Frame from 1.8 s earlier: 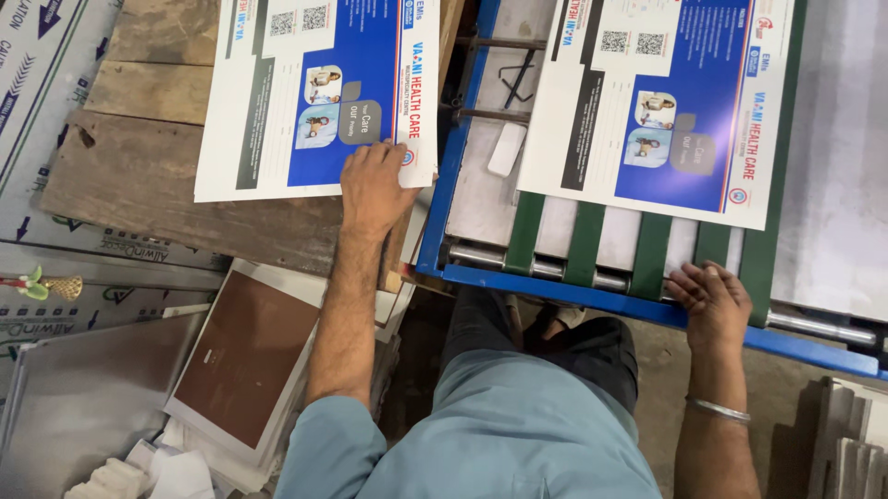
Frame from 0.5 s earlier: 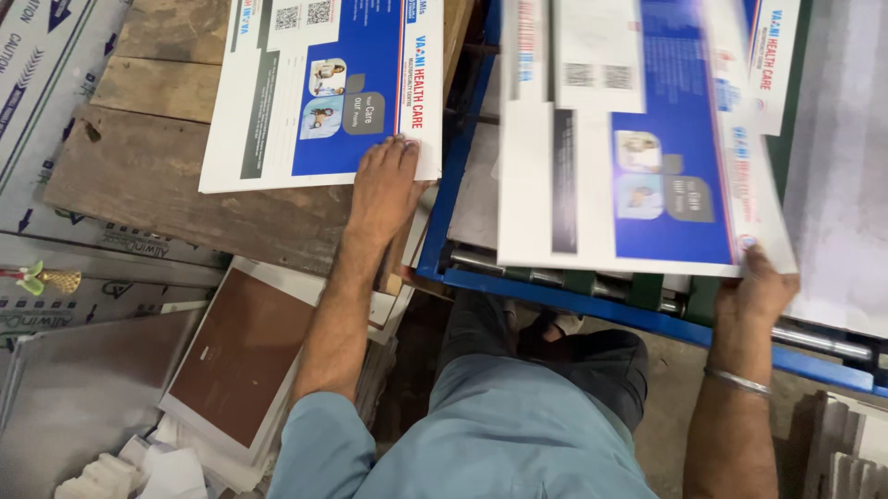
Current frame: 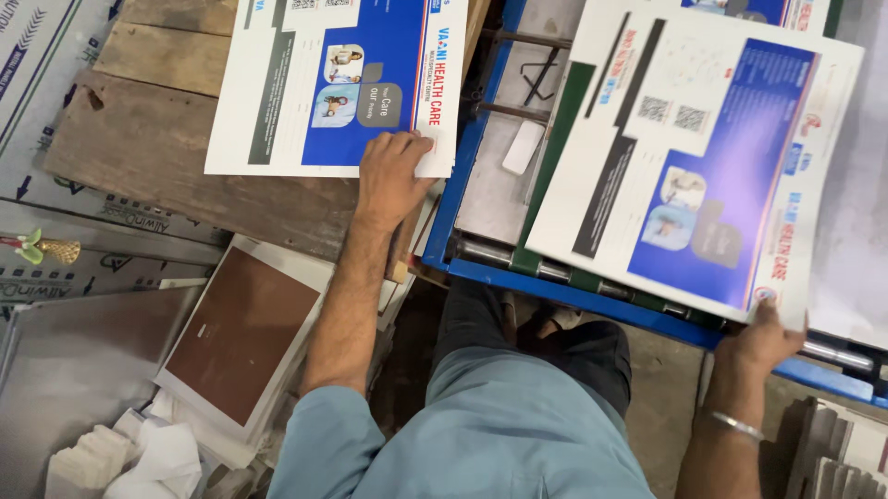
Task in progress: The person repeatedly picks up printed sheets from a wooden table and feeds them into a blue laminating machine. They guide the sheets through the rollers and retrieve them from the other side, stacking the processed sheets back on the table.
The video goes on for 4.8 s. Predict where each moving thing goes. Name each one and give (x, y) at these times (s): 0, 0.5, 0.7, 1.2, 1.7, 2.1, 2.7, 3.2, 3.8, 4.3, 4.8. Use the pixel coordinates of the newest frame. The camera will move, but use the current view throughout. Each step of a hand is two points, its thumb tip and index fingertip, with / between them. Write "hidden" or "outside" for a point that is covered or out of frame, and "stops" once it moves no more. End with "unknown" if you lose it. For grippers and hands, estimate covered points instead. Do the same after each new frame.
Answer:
blue and white printed sheet: (694, 166) (658, 189) (668, 174) (693, 141) (785, 94) (785, 94) (785, 94) hidden hidden hidden hidden
blue and white printed sheet: (337, 76) (337, 76) (337, 76) (337, 76) (359, 52) (360, 53) (503, 114) (709, 121) (664, 192) (668, 166) (673, 133)
left hand: (436, 176)/(430, 142) (444, 169)/(425, 139) (448, 169)/(422, 138) (450, 172)/(420, 135) (445, 175)/(415, 139) (413, 169)/(411, 135) (541, 248)/(540, 191) (440, 166)/(439, 134) (446, 155)/(437, 138) (456, 167)/(430, 133) (458, 170)/(427, 133)
right hand: (768, 298)/(789, 286) (735, 326)/(753, 310) (742, 302)/(760, 288) (744, 272)/(735, 269) (714, 279)/(708, 272) (695, 265)/(687, 256) (609, 216)/(597, 205) (813, 252)/(826, 232) (754, 330)/(768, 318) (757, 300)/(763, 285) (757, 271)/(750, 263)

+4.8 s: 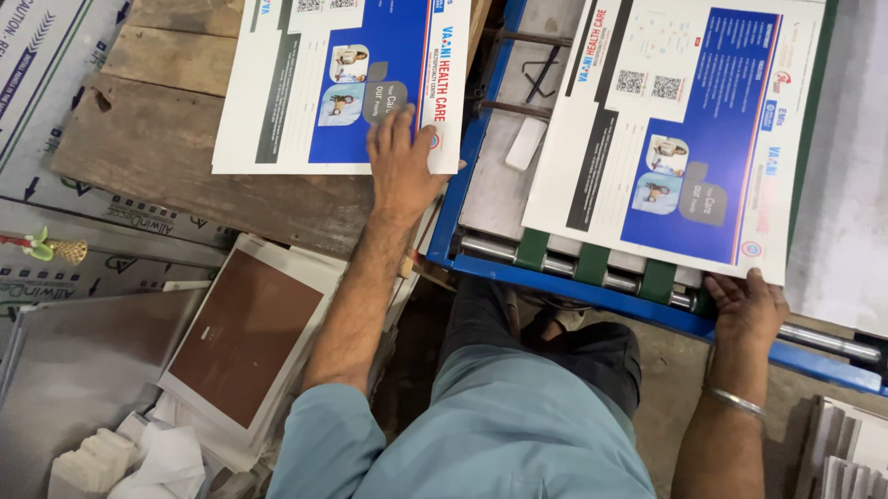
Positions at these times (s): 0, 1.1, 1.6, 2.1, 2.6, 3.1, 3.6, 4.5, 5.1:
blue and white printed sheet: (673, 132) outside outside outside hidden hidden hidden hidden hidden
blue and white printed sheet: (347, 79) (463, 123) (656, 128) (675, 152) (685, 214) (725, 208) (774, 223) stops
blue and white printed sheet: hidden (346, 78) (346, 78) (346, 78) (346, 78) (346, 78) (351, 57) (339, 72) (588, 110)
left hand: (461, 165)/(430, 128) (540, 232)/(536, 173) (446, 153)/(436, 115) (437, 127)/(435, 113) (448, 146)/(438, 119) (450, 145)/(440, 122) (445, 142)/(438, 114) (409, 116)/(405, 97) (511, 198)/(501, 143)
right hand: (757, 270)/(750, 262) (635, 208)/(633, 187) (802, 251)/(807, 235) (778, 280)/(794, 272) (748, 344)/(754, 329) (760, 288)/(771, 275) (763, 286)/(757, 281) (719, 282)/(712, 271) (697, 205)/(713, 186)

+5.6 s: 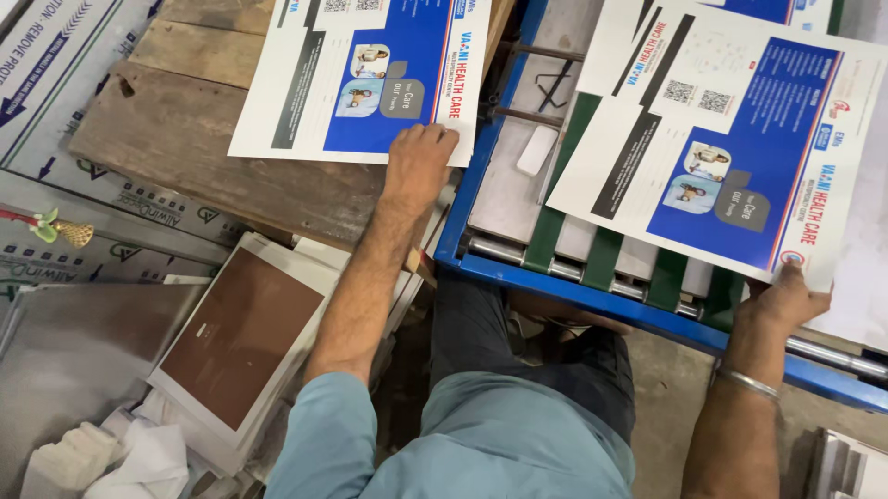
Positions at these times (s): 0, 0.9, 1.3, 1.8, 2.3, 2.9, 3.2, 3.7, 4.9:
blue and white printed sheet: (721, 146) (688, 190) (700, 158) (744, 116) (744, 116) (744, 116) (744, 116) (744, 116) hidden
blue and white printed sheet: (364, 76) (364, 76) (364, 76) (364, 76) (368, 58) (508, 125) (646, 141) (713, 181) (703, 162)
left hand: (446, 159)/(453, 135) (452, 134)/(448, 127) (450, 151)/(443, 122) (447, 152)/(438, 125) (418, 139)/(417, 111) (554, 263)/(560, 211) (458, 180)/(449, 135) (440, 180)/(444, 152) (439, 172)/(443, 140)
right hand: (793, 255)/(818, 252) (758, 326)/(775, 311) (775, 269)/(787, 262) (746, 295)/(738, 289) (716, 294)/(708, 286) (624, 234)/(622, 220) (753, 264)/(769, 248) (787, 301)/(808, 287) (763, 276)/(776, 265)

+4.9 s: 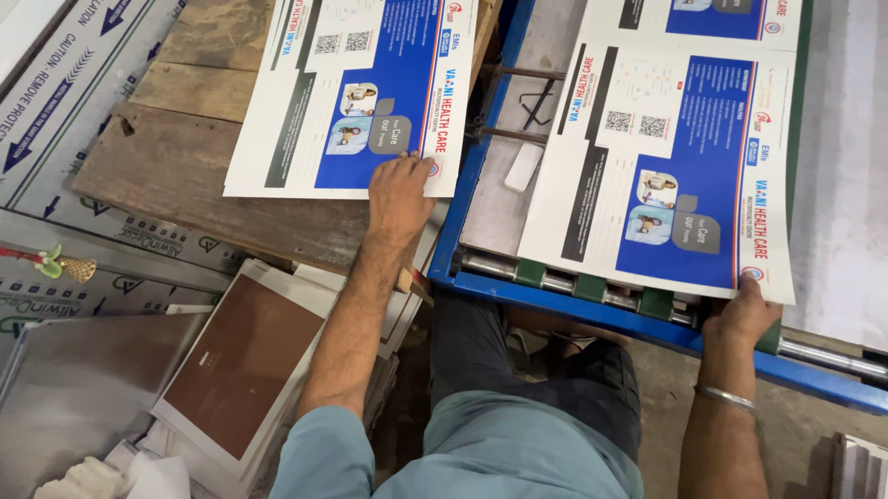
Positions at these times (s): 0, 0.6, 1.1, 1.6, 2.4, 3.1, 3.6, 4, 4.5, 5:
blue and white printed sheet: (666, 166) (668, 103) (668, 103) (668, 103) (668, 103) (668, 103) hidden hidden hidden hidden
blue and white printed sheet: (354, 86) (354, 86) (354, 86) (349, 82) (589, 154) (660, 199) (672, 158) (701, 105) stops
left hand: (428, 189)/(430, 158) (431, 190)/(429, 161) (426, 191)/(427, 160) (425, 192)/(427, 160) (473, 217)/(459, 170) (433, 194)/(436, 162) (432, 196)/(436, 164) (429, 195)/(436, 164) (435, 204)/(435, 165) (420, 190)/(416, 158)
right hand: (749, 275)/(760, 264) (716, 290)/(707, 284) (759, 235)/(721, 221) (740, 243)/(662, 279) (709, 258)/(719, 244) (755, 334)/(767, 322) (754, 271)/(765, 262) (744, 286)/(734, 282) (713, 307)/(704, 300) (696, 296)/(686, 289)

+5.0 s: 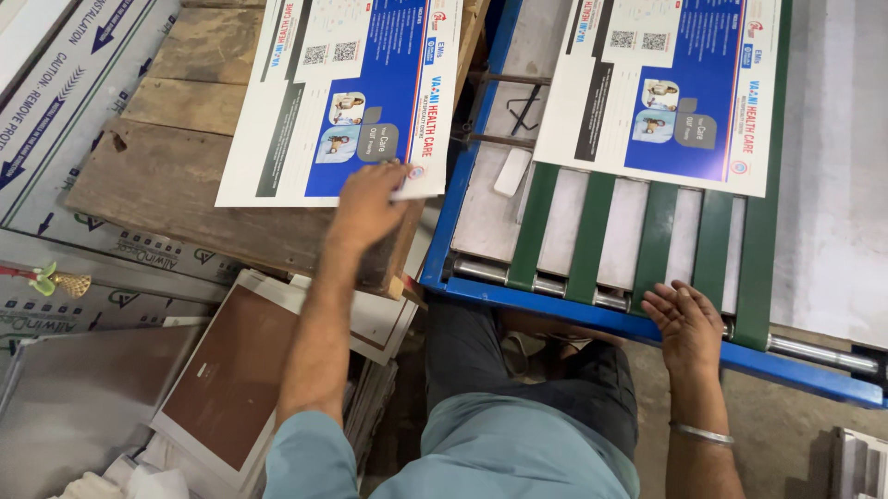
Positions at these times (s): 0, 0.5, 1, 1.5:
blue and white printed sheet: (343, 94) (464, 134) (631, 161) (663, 198)
left hand: (408, 191)/(403, 160) (530, 270)/(537, 228) (429, 188)/(423, 156) (417, 185)/(423, 158)
right hand: (685, 289)/(675, 282) (568, 253)/(553, 237) (740, 261)/(756, 249) (754, 315)/(768, 297)

